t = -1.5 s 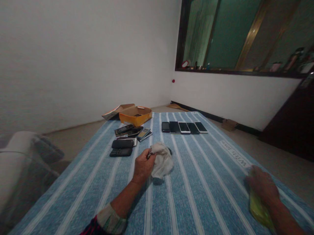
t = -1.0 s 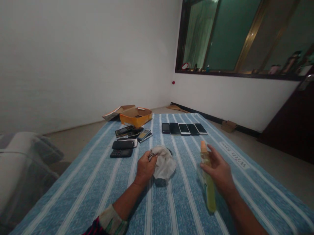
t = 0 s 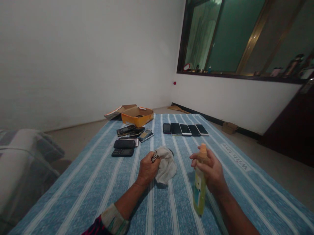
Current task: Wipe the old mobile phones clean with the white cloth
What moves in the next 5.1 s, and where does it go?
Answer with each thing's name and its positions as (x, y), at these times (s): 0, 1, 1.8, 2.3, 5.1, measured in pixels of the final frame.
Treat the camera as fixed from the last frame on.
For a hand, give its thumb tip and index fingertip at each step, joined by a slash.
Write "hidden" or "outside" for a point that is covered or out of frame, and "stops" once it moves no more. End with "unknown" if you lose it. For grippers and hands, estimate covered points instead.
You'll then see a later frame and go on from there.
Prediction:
white cloth: (166, 165) (167, 167) (157, 156) (156, 155) (163, 162)
yellow-green spray bottle: (200, 183) (200, 180) (179, 185) (177, 183) (269, 196)
left hand: (159, 158)/(156, 162) (161, 159)/(158, 164) (148, 149)/(146, 154) (147, 149)/(146, 152) (156, 154)/(155, 156)
right hand: (197, 163)/(197, 149) (201, 155)/(207, 142) (171, 157)/(169, 144) (167, 156)/(165, 144) (253, 164)/(253, 158)

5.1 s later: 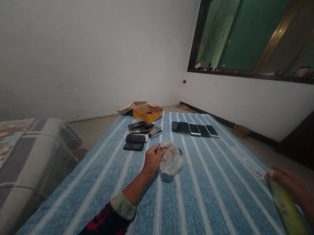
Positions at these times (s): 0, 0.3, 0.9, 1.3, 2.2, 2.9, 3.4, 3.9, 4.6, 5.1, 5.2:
white cloth: (171, 159) (171, 156) (172, 158) (173, 160) (174, 159) (179, 154) (170, 154) (166, 153) (182, 147) (174, 150) (168, 154)
yellow-green spray bottle: (286, 208) (288, 208) (277, 195) (265, 181) stops
black smartphone: (180, 151) (180, 151) (180, 151) (180, 151) (180, 151) (180, 151) (166, 158) (171, 153) (173, 154) (169, 154) (172, 152)
left hand: (165, 150)/(163, 152) (166, 148)/(164, 149) (169, 149)/(166, 150) (170, 151)/(168, 152) (173, 153)/(175, 157) (172, 158)/(172, 161) (168, 163)/(165, 150) (167, 163)/(164, 148) (168, 163)/(166, 146) stops
right hand: (267, 171)/(268, 165) (269, 173)/(268, 165) (242, 161)/(238, 154) (177, 167)/(179, 150) (175, 158)/(174, 152) (179, 154)/(178, 151) (174, 160)/(168, 153) (171, 158)/(165, 156) (185, 151)/(178, 145) (175, 156)/(168, 151) (171, 159)/(164, 154)

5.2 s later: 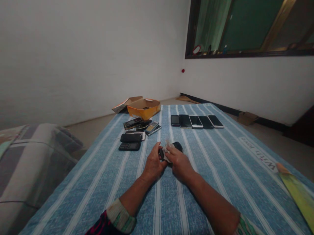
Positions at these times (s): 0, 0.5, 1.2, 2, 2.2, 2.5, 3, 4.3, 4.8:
white cloth: (166, 152) (162, 149) (174, 147) (181, 146) (165, 148) (176, 144) (173, 145) (170, 150) (170, 152)
black smartphone: (171, 149) (173, 148) (168, 152) (170, 150) (173, 148) (169, 151) (169, 152) (178, 147) (176, 148)
left hand: (167, 161)/(162, 143) (166, 160)/(164, 143) (168, 160)/(160, 140) (167, 160)/(163, 143) (166, 159)/(164, 143) (167, 160)/(163, 143) (170, 159)/(165, 143) (172, 159)/(171, 145) (168, 161)/(168, 146)
right hand: (171, 157)/(162, 152) (163, 157)/(157, 152) (175, 153)/(170, 148) (179, 154)/(173, 148) (166, 156)/(160, 149) (174, 150)/(169, 145) (174, 151)/(168, 150) (170, 159)/(166, 158) (171, 163)/(165, 161)

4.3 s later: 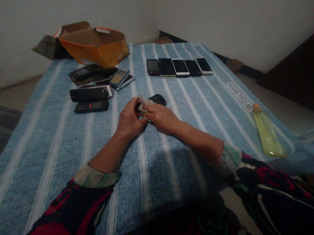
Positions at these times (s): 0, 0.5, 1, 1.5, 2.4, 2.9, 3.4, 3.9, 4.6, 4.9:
white cloth: (144, 106) (146, 110) (143, 109) (139, 109) (138, 104) (135, 104) (134, 105) (140, 108) (152, 104) (150, 105)
black smartphone: (154, 101) (152, 104) (150, 104) (152, 105) (153, 103) (151, 104) (151, 105) (153, 105) (144, 111) (142, 111)
left hand: (149, 117)/(144, 100) (144, 119)/(141, 102) (137, 111)/(136, 102) (132, 104)/(135, 102) (129, 102)/(136, 104) (130, 102)/(135, 105) (130, 103)/(135, 105) (139, 110)/(133, 104) (137, 114)/(129, 107) (136, 114)/(134, 108)
right hand: (146, 117)/(141, 117) (147, 121)/(141, 120) (144, 123)/(138, 120) (138, 119)/(128, 111) (138, 115)/(129, 111) (136, 117)/(126, 111) (137, 117)/(126, 111) (144, 114)/(135, 109) (161, 109)/(148, 104) (158, 112)/(145, 105)

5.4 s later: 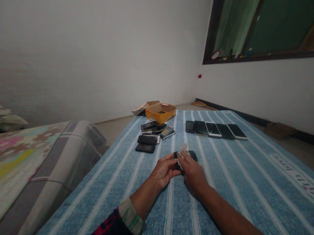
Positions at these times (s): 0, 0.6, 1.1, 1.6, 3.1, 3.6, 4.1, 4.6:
white cloth: (183, 155) (182, 152) (191, 152) (181, 156) (192, 156) (186, 155) (198, 151) (197, 153)
black smartphone: (186, 156) (191, 155) (185, 159) (195, 156) (186, 163) (184, 161) (188, 160) (188, 160)
left hand: (179, 160)/(180, 154) (185, 163)/(183, 153) (183, 165)/(182, 154) (188, 163)/(186, 158) (186, 167)/(185, 159) (185, 164)/(185, 158) stops
right hand: (187, 166)/(177, 156) (183, 162)/(177, 153) (193, 157)/(186, 149) (183, 163)/(176, 155) (196, 159)/(188, 154) (189, 161)/(182, 153) (203, 159)/(195, 148) (202, 158)/(194, 148)

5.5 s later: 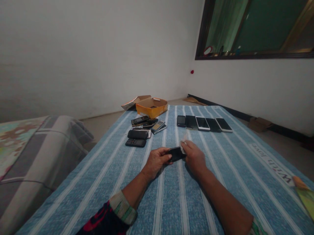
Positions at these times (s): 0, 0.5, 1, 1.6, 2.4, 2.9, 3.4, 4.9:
white cloth: (183, 146) (188, 146) (186, 145) (164, 153) (168, 150) (174, 148) (173, 147) (165, 149)
black smartphone: (176, 154) (178, 153) (179, 154) (164, 159) (165, 158) (166, 156) (166, 156) (161, 160)
left hand: (174, 156)/(173, 151) (173, 156)/(173, 151) (175, 161)/(176, 155) (168, 159)/(171, 160) (167, 158)/(169, 160) (166, 159)/(168, 160) (165, 158)/(168, 158) (169, 158)/(169, 157)
right hand: (187, 150)/(179, 143) (187, 146)/(184, 141) (191, 149)/(181, 141) (171, 155)/(159, 153) (176, 155)/(163, 150) (181, 154)/(169, 145) (179, 152)/(169, 143) (163, 157)/(159, 151)

